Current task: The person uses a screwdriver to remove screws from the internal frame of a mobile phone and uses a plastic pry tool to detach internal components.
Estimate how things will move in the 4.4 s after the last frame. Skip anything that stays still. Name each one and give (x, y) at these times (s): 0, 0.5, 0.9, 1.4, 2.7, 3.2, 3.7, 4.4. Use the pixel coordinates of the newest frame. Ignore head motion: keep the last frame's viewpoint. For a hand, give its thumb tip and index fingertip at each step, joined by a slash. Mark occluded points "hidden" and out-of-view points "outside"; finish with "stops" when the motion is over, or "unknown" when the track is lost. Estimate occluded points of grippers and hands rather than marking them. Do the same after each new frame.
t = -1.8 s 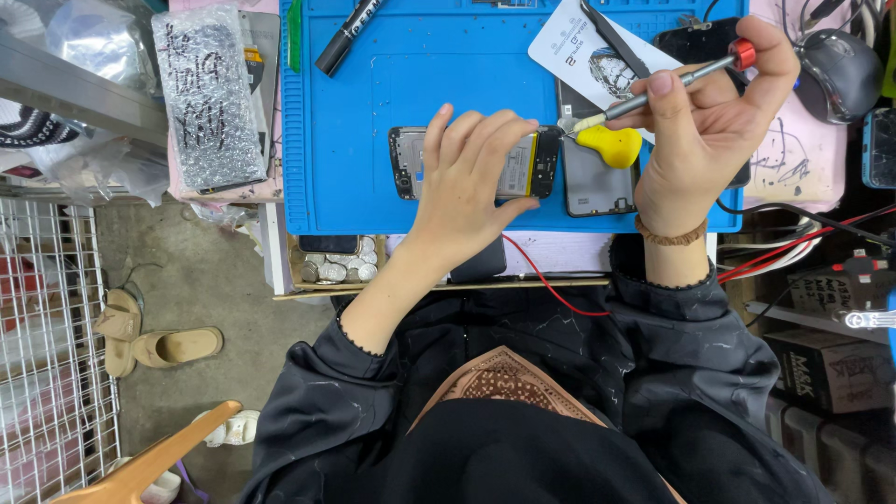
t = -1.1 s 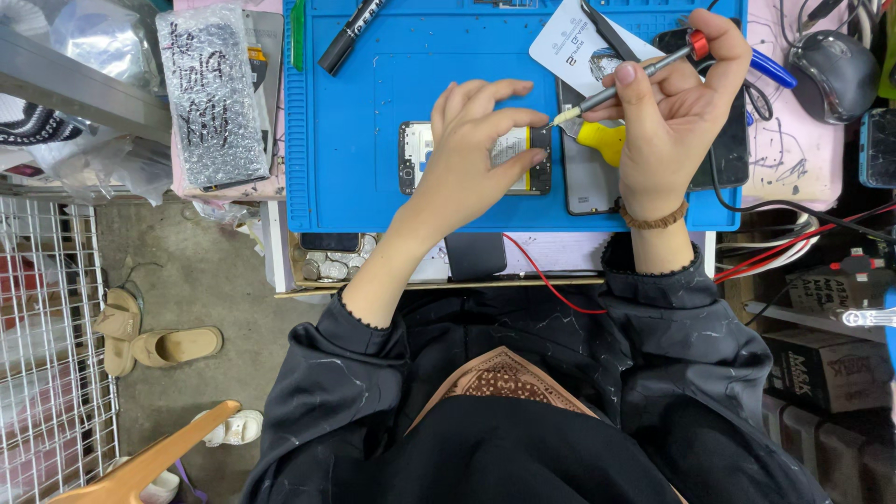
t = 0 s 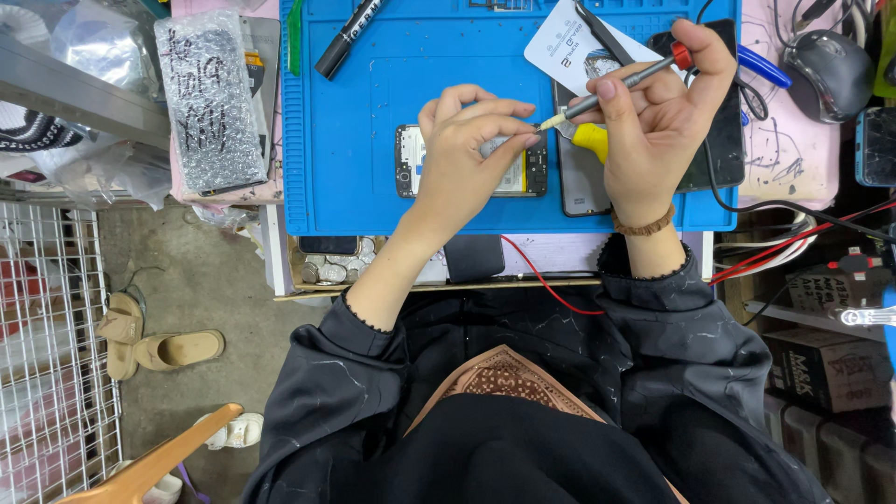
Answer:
silver precision screwdriver with red cap: (616, 88) (607, 78) (586, 81) (549, 81) (551, 76) (546, 78) (552, 71) (542, 79)
left hand: (536, 143)/(534, 137) (530, 155)/(521, 100) (530, 156)/(519, 95) (529, 156)/(517, 89) (521, 146)/(518, 95) stops
right hand: (607, 82)/(679, 34) (595, 75)/(653, 31) (574, 79)/(620, 31) (548, 92)/(564, 34) (536, 90)/(556, 30) (534, 94)/(554, 35) (547, 85)/(566, 16) (528, 83)/(547, 24)

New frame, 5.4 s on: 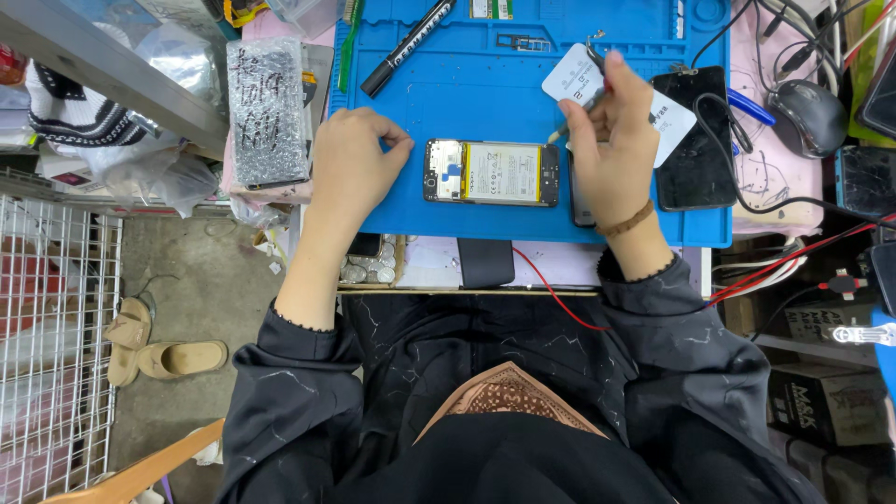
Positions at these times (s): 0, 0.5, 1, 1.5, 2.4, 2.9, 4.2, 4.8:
silver precision screwdriver with red cap: (585, 109) (629, 113) (608, 166) (607, 164) (620, 162) (622, 110) (581, 103) (587, 108)
left hand: (408, 141)/(401, 141) (439, 106)/(437, 107) (513, 130)/(527, 131) (517, 134)/(529, 136) (514, 135)/(531, 135) (548, 216)/(549, 175) (544, 205)/(543, 165) (547, 180)/(542, 118)
right hand: (570, 105)/(615, 51) (616, 118)/(687, 77) (585, 165)/(665, 162) (586, 165)/(659, 170) (599, 162)/(676, 161) (612, 121)/(676, 71) (564, 110)/(596, 57) (583, 120)/(603, 66)

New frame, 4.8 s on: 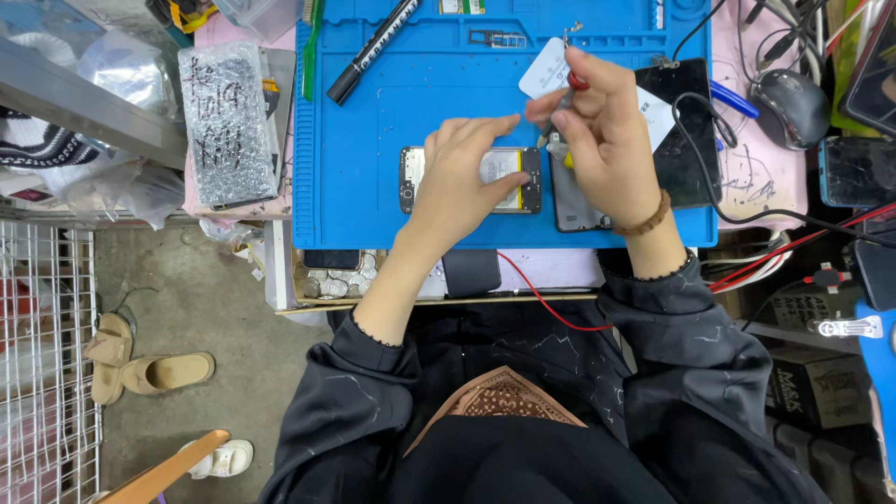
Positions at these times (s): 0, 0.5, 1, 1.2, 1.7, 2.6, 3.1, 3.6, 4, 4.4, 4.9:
silver precision screwdriver with red cap: (561, 109) (555, 107) (554, 104) (553, 112) (556, 116) (570, 108) (583, 111) (577, 111) (598, 118) (596, 128) (610, 126)
left hand: (526, 183)/(517, 120) (524, 184)/(511, 112) (525, 180)/(526, 168) (524, 179)/(529, 167) (527, 180)/(530, 169) (527, 180)/(528, 167) (528, 175)/(522, 153) (515, 164)/(512, 161) (490, 150)/(485, 143) (426, 114)/(427, 108) (373, 103)/(371, 96)
right hand: (558, 122)/(574, 66) (553, 112)/(565, 58) (556, 110)/(564, 52) (541, 104)/(561, 61) (548, 108)/(565, 64) (563, 115)/(589, 65) (569, 98)/(626, 61) (574, 118)/(629, 62) (594, 110)/(656, 64) (595, 122)/(651, 78) (615, 123)/(670, 83)

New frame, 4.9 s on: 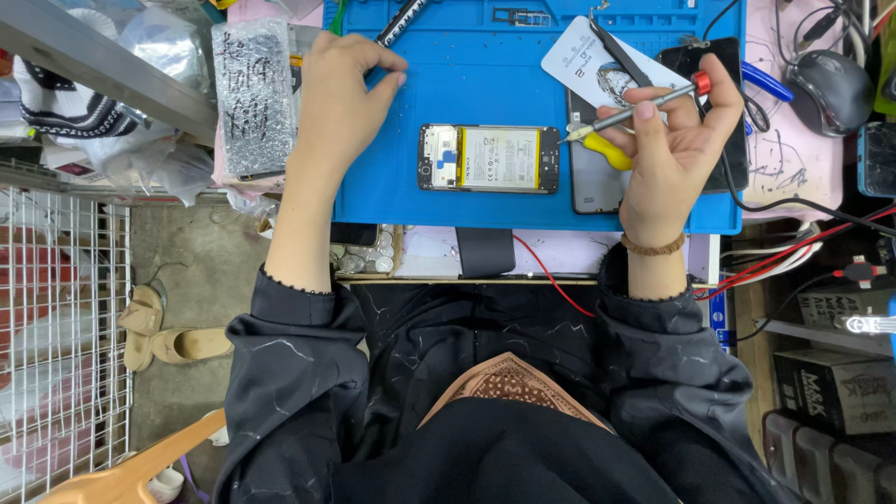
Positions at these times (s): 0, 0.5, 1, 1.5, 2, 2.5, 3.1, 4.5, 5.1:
silver precision screwdriver with red cap: (637, 109) (623, 131) (635, 129) (626, 129) (620, 132) (613, 130) (632, 150) (574, 165) (563, 164)
left hand: (397, 79)/(395, 71) (403, 114)/(400, 111) (512, 154)/(513, 150) (522, 160)/(529, 160) (525, 163)/(531, 163) (526, 163)/(532, 164) (545, 211)/(546, 194) (543, 210)/(539, 202) (535, 180)/(539, 158)
right hand: (643, 105)/(704, 66) (631, 125)/(683, 87) (641, 126)/(702, 85) (634, 122)/(706, 75) (622, 128)/(694, 79) (612, 131)/(682, 78) (628, 153)/(681, 105) (580, 165)/(587, 125) (548, 161)/(566, 121)

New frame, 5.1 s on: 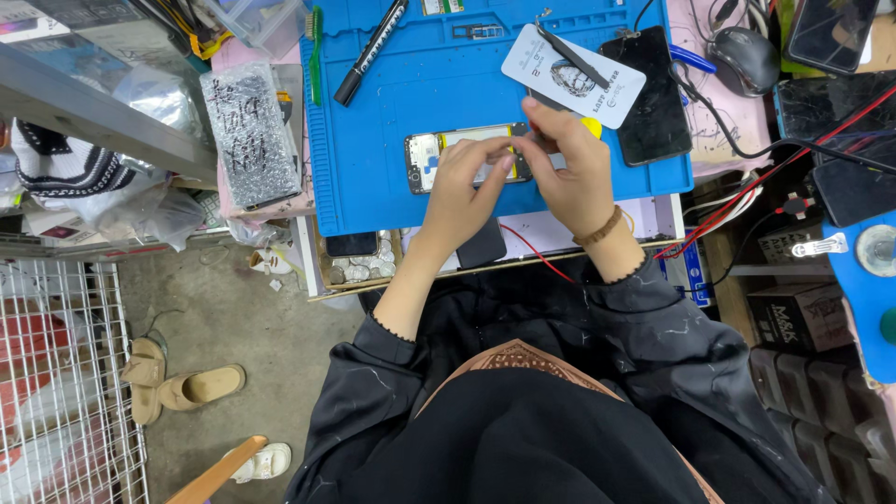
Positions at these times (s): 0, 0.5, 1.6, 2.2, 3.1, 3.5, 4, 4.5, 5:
silver precision screwdriver with red cap: (532, 140) (557, 140) (558, 147) (604, 122) (602, 159) (601, 159) (601, 144) (589, 122) (574, 122)
left hand: (509, 159)/(509, 140) (495, 151)/(497, 128) (389, 140)/(384, 133) (456, 163)/(461, 160) (498, 186)/(505, 193) (499, 186)/(504, 189) (490, 173)/(503, 171) (523, 193)/(526, 162) (522, 191)/(525, 165)
right hand: (518, 141)/(528, 102) (548, 147)/(569, 112) (541, 163)/(576, 116) (591, 127)/(667, 86) (582, 165)/(688, 111) (581, 167)/(684, 116) (580, 151)/(680, 101) (576, 135)/(630, 87) (562, 138)/(604, 89)

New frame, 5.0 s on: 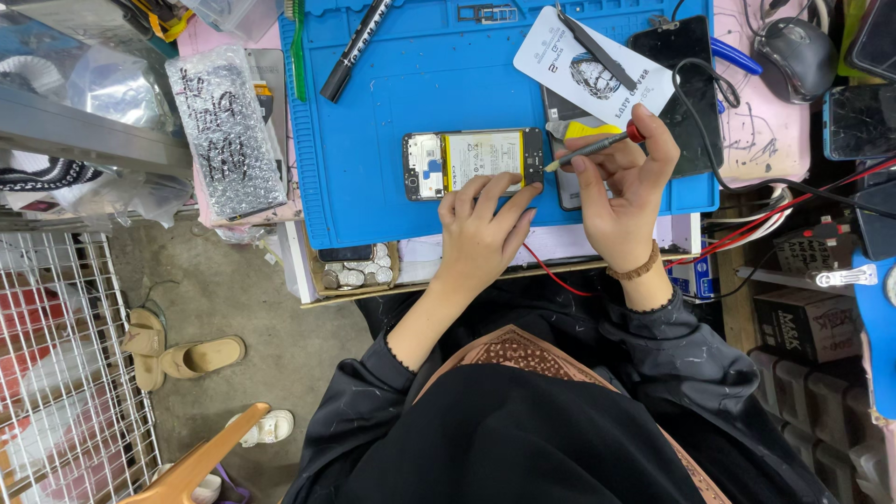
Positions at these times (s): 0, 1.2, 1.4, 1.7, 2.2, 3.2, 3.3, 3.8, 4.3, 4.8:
silver precision screwdriver with red cap: (595, 147) (609, 138) (614, 139) (605, 144) (585, 160) (582, 151) (576, 151) (562, 145) (557, 152) (557, 151)
left hand: (530, 212)/(536, 186) (542, 186)/(538, 175) (540, 186)/(537, 180) (539, 189)/(536, 185) (539, 191)/(534, 171) (525, 209)/(531, 189) stops
right hand: (580, 161)/(635, 115) (602, 138)/(660, 86) (602, 139)/(666, 90) (589, 158)/(664, 98) (577, 174)/(626, 128) (571, 165)/(615, 111) (570, 165)/(606, 111) (558, 159)/(576, 119) (562, 163)/(569, 122) (559, 164)/(572, 125)

